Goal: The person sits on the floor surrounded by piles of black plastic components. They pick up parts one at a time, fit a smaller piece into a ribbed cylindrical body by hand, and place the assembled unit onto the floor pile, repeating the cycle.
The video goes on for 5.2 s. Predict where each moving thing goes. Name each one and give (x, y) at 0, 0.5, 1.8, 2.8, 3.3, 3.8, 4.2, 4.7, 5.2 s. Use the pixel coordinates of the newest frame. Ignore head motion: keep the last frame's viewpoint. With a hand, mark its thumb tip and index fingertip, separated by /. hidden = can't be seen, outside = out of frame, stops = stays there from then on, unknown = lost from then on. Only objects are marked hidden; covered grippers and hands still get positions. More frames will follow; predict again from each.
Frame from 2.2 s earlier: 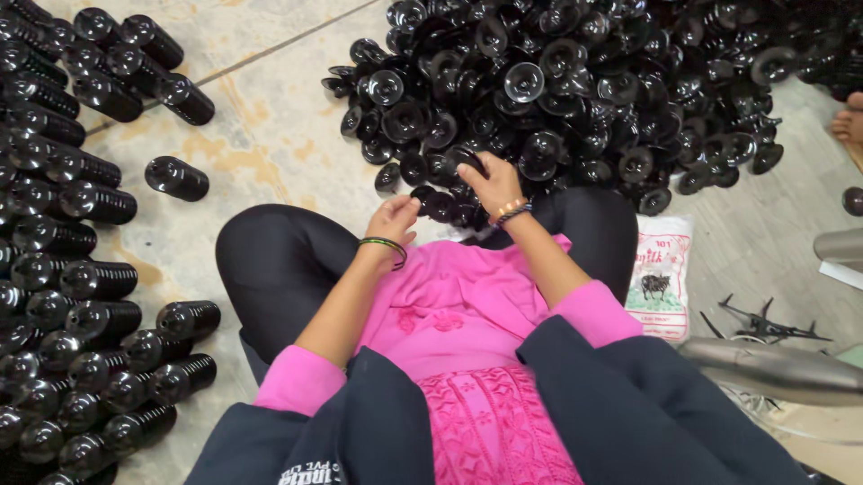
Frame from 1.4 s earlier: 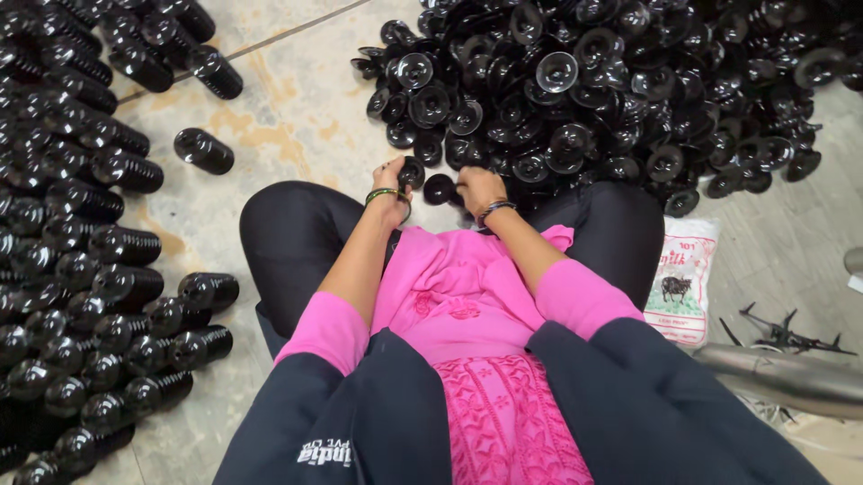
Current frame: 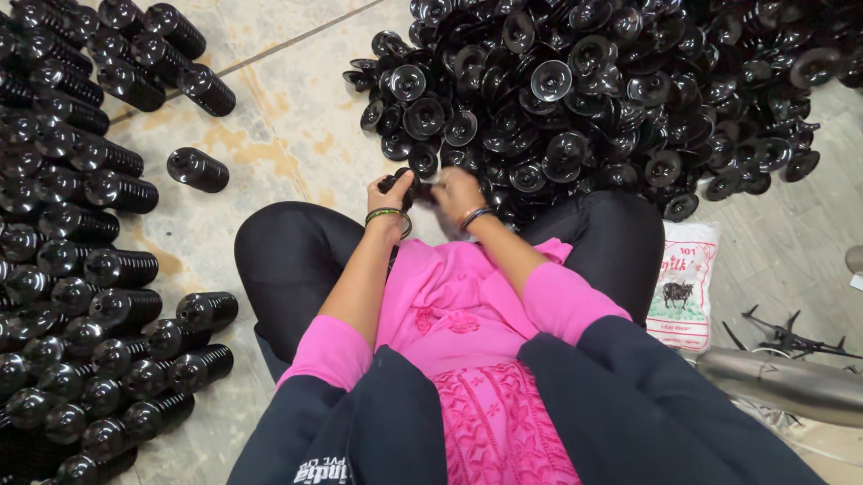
ribbed stack of black plastic discs: (401, 189) (419, 196) (413, 183) (416, 182) (423, 186) (403, 177) (423, 186) (388, 172) (417, 185)
left hand: (414, 164)/(401, 166) (435, 188)/(423, 169) (416, 163)/(415, 159) (422, 163)/(412, 160) (443, 196)/(432, 170) (408, 152)/(398, 153) (430, 178)/(424, 164) (398, 148)/(379, 153) (431, 177)/(422, 167)
right hand: (428, 188)/(434, 180) (437, 183)/(432, 181) (439, 190)/(434, 166) (438, 181)/(446, 174) (447, 179)/(445, 181) (462, 135)/(470, 133) (448, 188)/(441, 176) (439, 180)/(429, 171) (449, 180)/(445, 175)

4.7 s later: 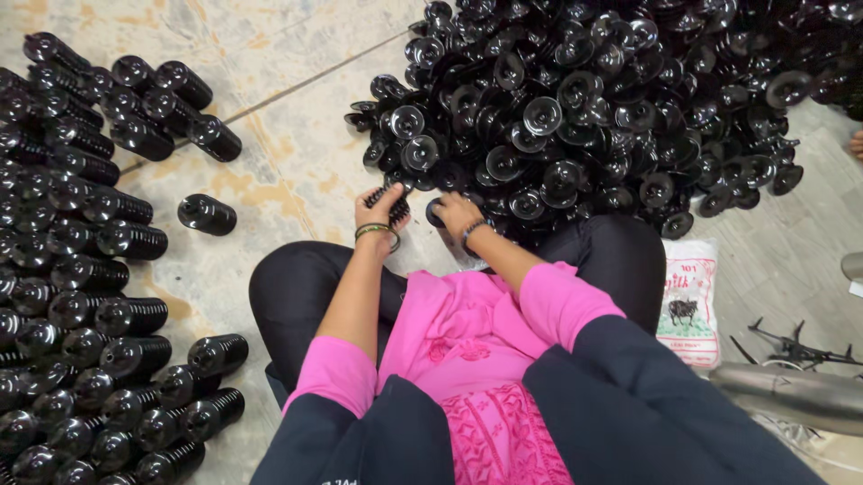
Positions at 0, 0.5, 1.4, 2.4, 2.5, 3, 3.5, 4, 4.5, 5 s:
ribbed stack of black plastic discs: (390, 205) (419, 216) (413, 209) (401, 205) (409, 205) (421, 213) (381, 251) (371, 248) (252, 215) (207, 282)
ribbed stack of black plastic discs: hidden hidden hidden hidden hidden hidden hidden (412, 217) (533, 184) (500, 212)
left hand: (398, 181)/(380, 186) (432, 208)/(422, 198) (422, 195)/(411, 192) (411, 187)/(396, 189) (419, 189)/(409, 189) (422, 210)/(409, 197) (402, 271)/(365, 221) (394, 254)/(360, 222) (267, 201)/(217, 191) (238, 262)/(169, 288)
right hand: (439, 209)/(428, 201) (449, 209)/(445, 205) (461, 196)/(460, 185) (453, 175)/(462, 165) (460, 178)/(473, 171) (458, 205)/(454, 198) (390, 241)/(388, 233) (407, 234)/(421, 209) (514, 189)/(536, 170) (489, 228)/(502, 197)

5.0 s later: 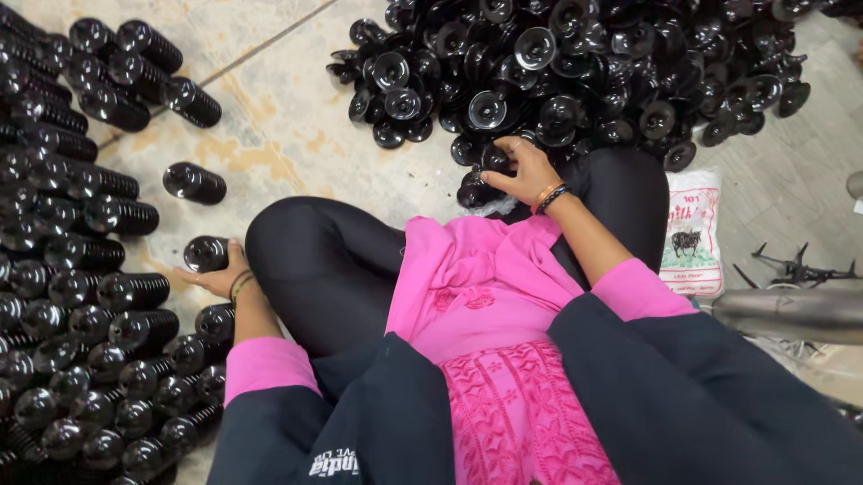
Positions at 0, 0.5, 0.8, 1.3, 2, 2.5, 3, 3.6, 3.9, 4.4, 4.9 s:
ribbed stack of black plastic discs: (496, 159) (420, 208) (385, 177) (411, 182) (402, 181) (399, 182) (396, 185) (424, 183) (427, 182) (418, 179) (428, 177)
left hand: (236, 233)/(171, 264) (392, 192)/(388, 178) (357, 133)/(390, 150) (387, 136)/(417, 152) (367, 139)/(401, 154) (363, 141)/(396, 154) (364, 142)/(396, 157) (446, 163)/(421, 148) (438, 156)/(428, 164) (426, 149)/(419, 157) (455, 181)/(434, 155)
right hand: (486, 177)/(497, 144) (428, 220)/(426, 180) (455, 198)/(450, 194) (452, 161)/(450, 155) (444, 185)/(439, 179) (431, 187)/(427, 186) (431, 182)/(429, 178) (434, 176)/(431, 180) (452, 166)/(454, 165) (460, 156)/(465, 152) (444, 166)/(439, 164)

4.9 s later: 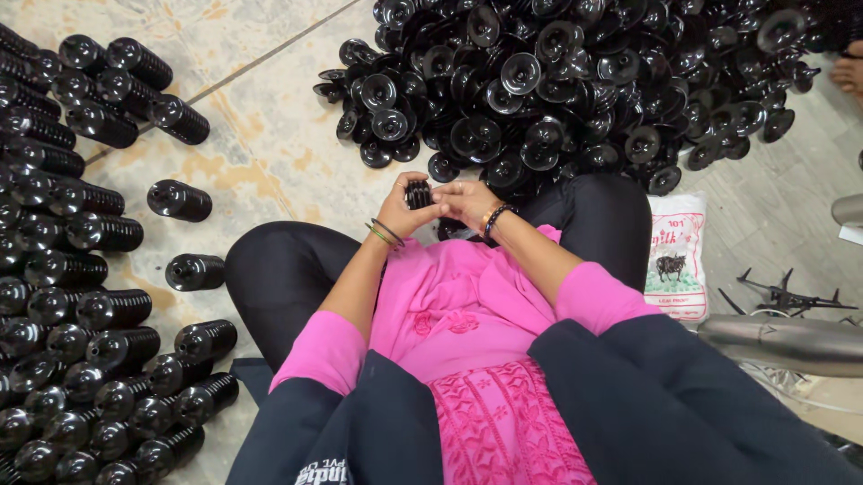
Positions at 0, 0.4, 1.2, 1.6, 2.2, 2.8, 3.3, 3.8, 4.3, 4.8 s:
ribbed stack of black plastic discs: (418, 195) (399, 193) (413, 191) (384, 191) (418, 191) (410, 189) (418, 196) (417, 195) (405, 191) (402, 191)
left hand: (444, 200)/(424, 173) (388, 151)/(395, 171) (423, 175)/(418, 170) (391, 155)/(390, 168) (411, 164)/(411, 173) (409, 173)/(401, 170) (416, 177)/(414, 177) (425, 186)/(414, 174) (405, 172)/(402, 179) (401, 171)/(401, 179)
right hand: (434, 185)/(429, 182) (437, 176)/(431, 170) (429, 181)/(428, 179) (435, 209)/(430, 202) (438, 175)/(436, 171) (454, 185)/(451, 176) (446, 181)/(444, 173) (446, 178)/(441, 176) (484, 142)/(466, 123) (483, 133)/(491, 122)

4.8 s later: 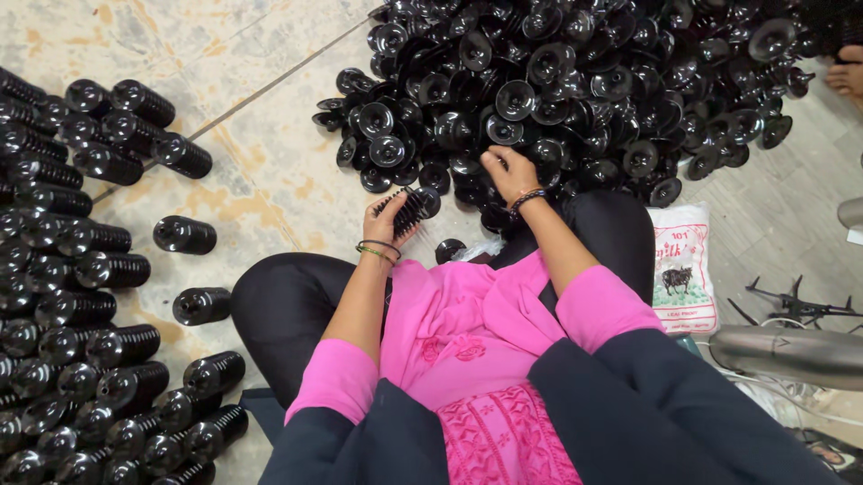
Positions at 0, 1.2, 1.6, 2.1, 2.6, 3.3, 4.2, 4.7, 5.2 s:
ribbed stack of black plastic discs: (403, 212) (398, 201) (425, 205) (423, 197) (425, 205) (426, 202) (433, 202) (420, 197) (384, 245)
left hand: (402, 192)/(402, 199) (371, 172)/(390, 184) (400, 177)/(409, 187) (402, 181)/(403, 182) (396, 180)/(405, 183) (385, 176)/(412, 173) (390, 175)/(420, 171) (417, 186)/(412, 179) (396, 267)/(372, 218)
right hand: (482, 151)/(489, 139) (420, 206)/(414, 202) (449, 186)/(444, 178) (453, 184)/(448, 179) (447, 190)/(442, 185) (444, 193)/(449, 181) (432, 206)/(452, 181) (447, 191)/(444, 175) (409, 255)/(396, 210)

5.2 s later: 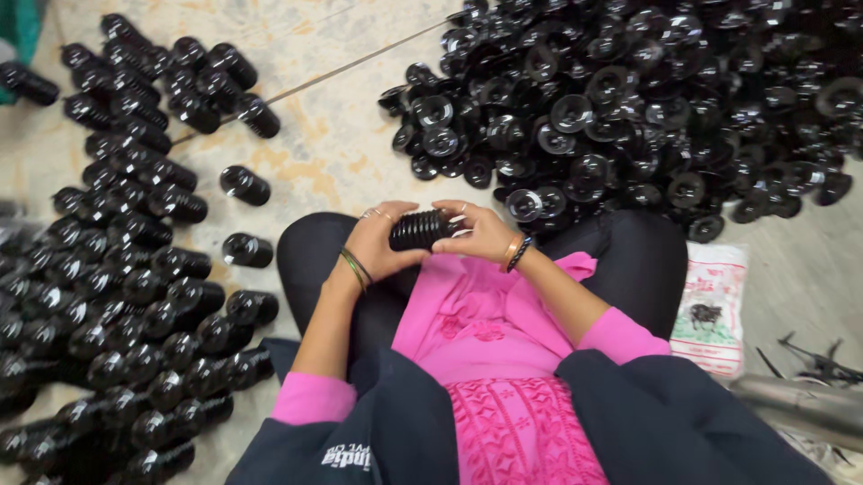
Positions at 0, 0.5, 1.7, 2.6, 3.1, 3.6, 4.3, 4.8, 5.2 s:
ribbed stack of black plastic discs: (421, 230) (415, 226) (284, 261) (267, 263) (255, 264) stops
ribbed stack of black plastic discs: hidden hidden (481, 226) (479, 184) (412, 214) (434, 218) (437, 217) (448, 220) (439, 226)
left hand: (426, 256)/(414, 204) (423, 252)/(397, 203) (297, 247)/(252, 243) (284, 253)/(273, 242) (401, 171)/(418, 184) (421, 179)/(444, 196) (445, 185)/(441, 192) (438, 189)/(458, 204) (432, 193)/(448, 208)
right hand: (441, 246)/(436, 203) (407, 250)/(416, 217) (477, 245)/(476, 214) (462, 202)/(480, 170) (471, 229)/(472, 217) (458, 209)/(458, 205) (505, 212)/(502, 198) (460, 218)/(462, 202) (448, 224)/(443, 215)

